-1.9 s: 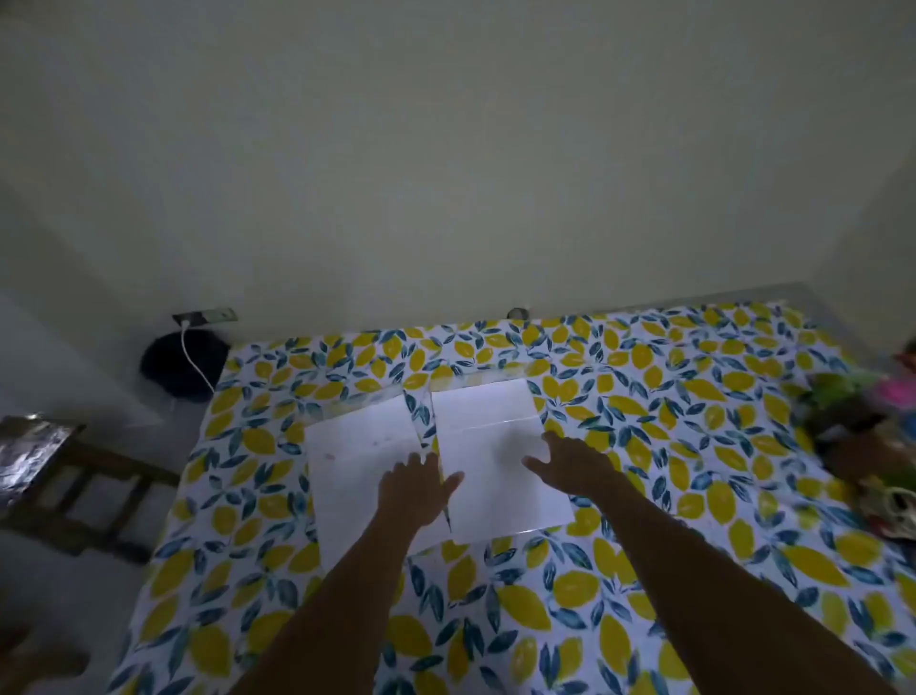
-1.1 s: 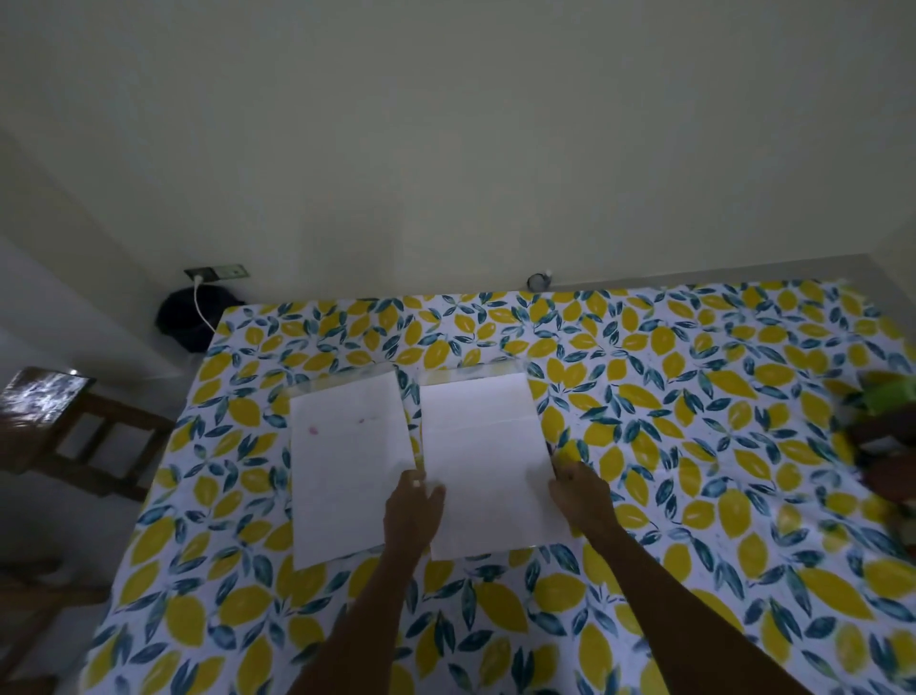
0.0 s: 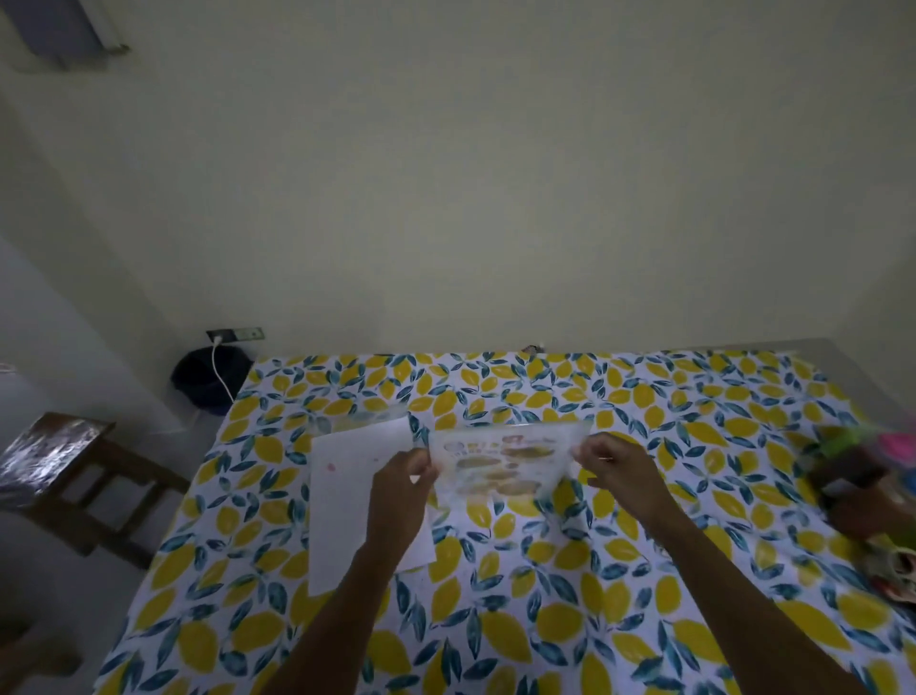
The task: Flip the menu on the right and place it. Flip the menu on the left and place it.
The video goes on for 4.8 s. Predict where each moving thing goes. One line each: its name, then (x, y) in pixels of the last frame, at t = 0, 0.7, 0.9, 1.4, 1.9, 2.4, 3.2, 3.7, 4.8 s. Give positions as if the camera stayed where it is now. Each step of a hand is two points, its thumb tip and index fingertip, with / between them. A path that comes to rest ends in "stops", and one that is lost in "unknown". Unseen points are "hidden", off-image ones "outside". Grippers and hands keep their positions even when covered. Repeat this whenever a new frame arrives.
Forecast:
Thai food menu stand: (507, 459) (496, 424) stops
Chinese food menu stand: (361, 499) (361, 499) (361, 499) (361, 499) (356, 509) (341, 582) (319, 485) (346, 440) (347, 437)
left hand: (435, 468)/(433, 475) (444, 452)/(438, 459) (444, 458)/(441, 459) (349, 537)/(334, 523) (279, 571)/(286, 563) (249, 649)/(254, 626) (237, 484)/(238, 499) (290, 463)/(289, 470) (293, 463)/(292, 466)
right hand: (575, 449)/(579, 459) (554, 443)/(553, 450) (552, 462)/(552, 465) (465, 522)/(469, 521) (419, 564)/(417, 556) (420, 642)/(416, 615) (399, 471)/(396, 469) (404, 448)/(405, 454) (408, 471)/(422, 450)

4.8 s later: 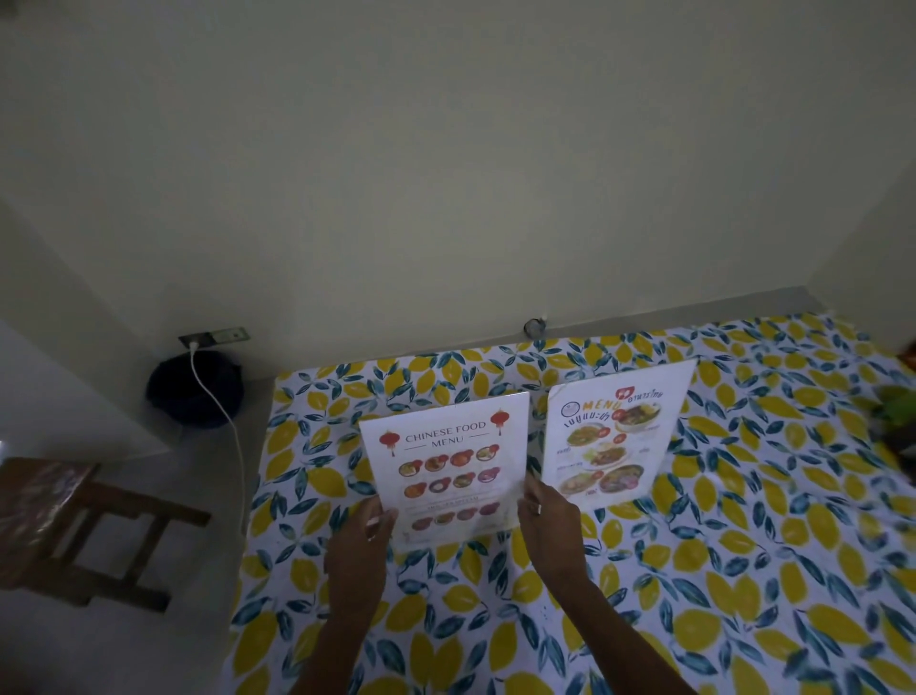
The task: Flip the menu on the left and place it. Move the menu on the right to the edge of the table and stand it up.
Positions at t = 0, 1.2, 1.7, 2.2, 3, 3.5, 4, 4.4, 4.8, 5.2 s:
Thai food menu stand: (611, 436) (611, 436) (611, 436) (615, 440) (797, 307) (833, 297) (805, 308) (799, 313) (808, 314) (808, 314)
left hand: (394, 511)/(395, 514) (557, 538)/(528, 513) (581, 484)/(535, 467) (563, 468)/(556, 469) (807, 322)/(789, 324) (860, 295)/(849, 300) (844, 302)/(831, 307) (844, 304)/(827, 308) (869, 310)/(837, 300) (831, 397)/(777, 364)
right hand: (524, 500)/(530, 472) (680, 513)/(667, 482) (692, 457)/(686, 428) (687, 446)/(706, 453) (912, 305)/outside outside outside outside outside (881, 367)/(868, 346)

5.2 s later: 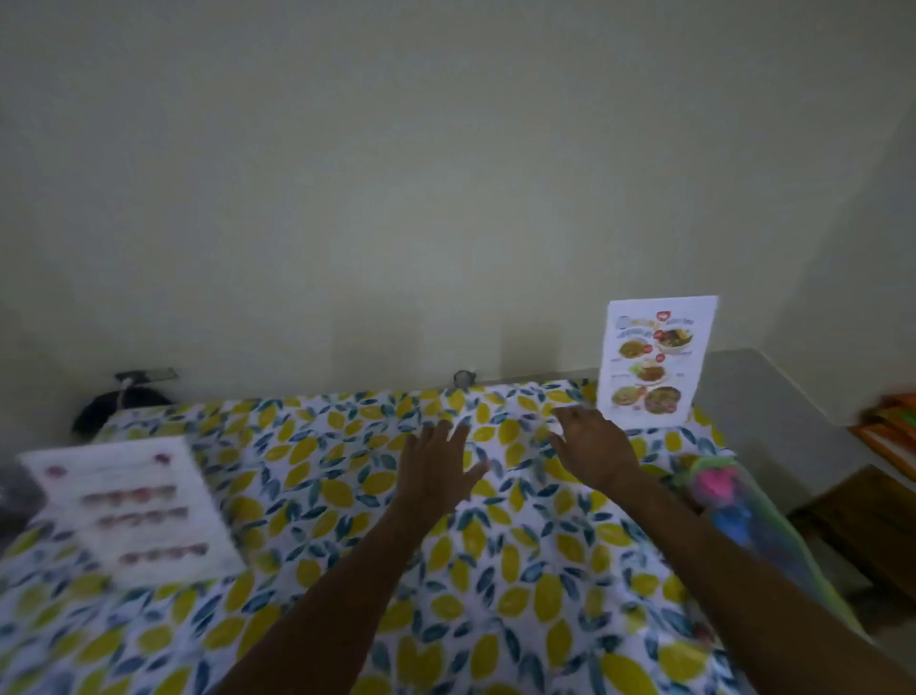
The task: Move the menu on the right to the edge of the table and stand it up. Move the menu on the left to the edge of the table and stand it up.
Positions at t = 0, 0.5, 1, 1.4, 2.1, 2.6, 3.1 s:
Chinese food menu stand: (140, 513) (140, 513) (140, 513) (141, 511) (97, 395) (117, 385) (116, 385)
left hand: (487, 460)/(463, 425) (179, 630)/(153, 593) (50, 621)/(19, 598) (75, 534)/(72, 521) (38, 412)/(47, 406) (60, 401)/(57, 402) (61, 407)/(58, 406)
right hand: (551, 432)/(559, 411) (265, 577)/(295, 530) (189, 560)/(227, 515) (202, 535)/(191, 539) (147, 412)/(150, 418) (156, 401)/(172, 405) (154, 404)/(169, 409)

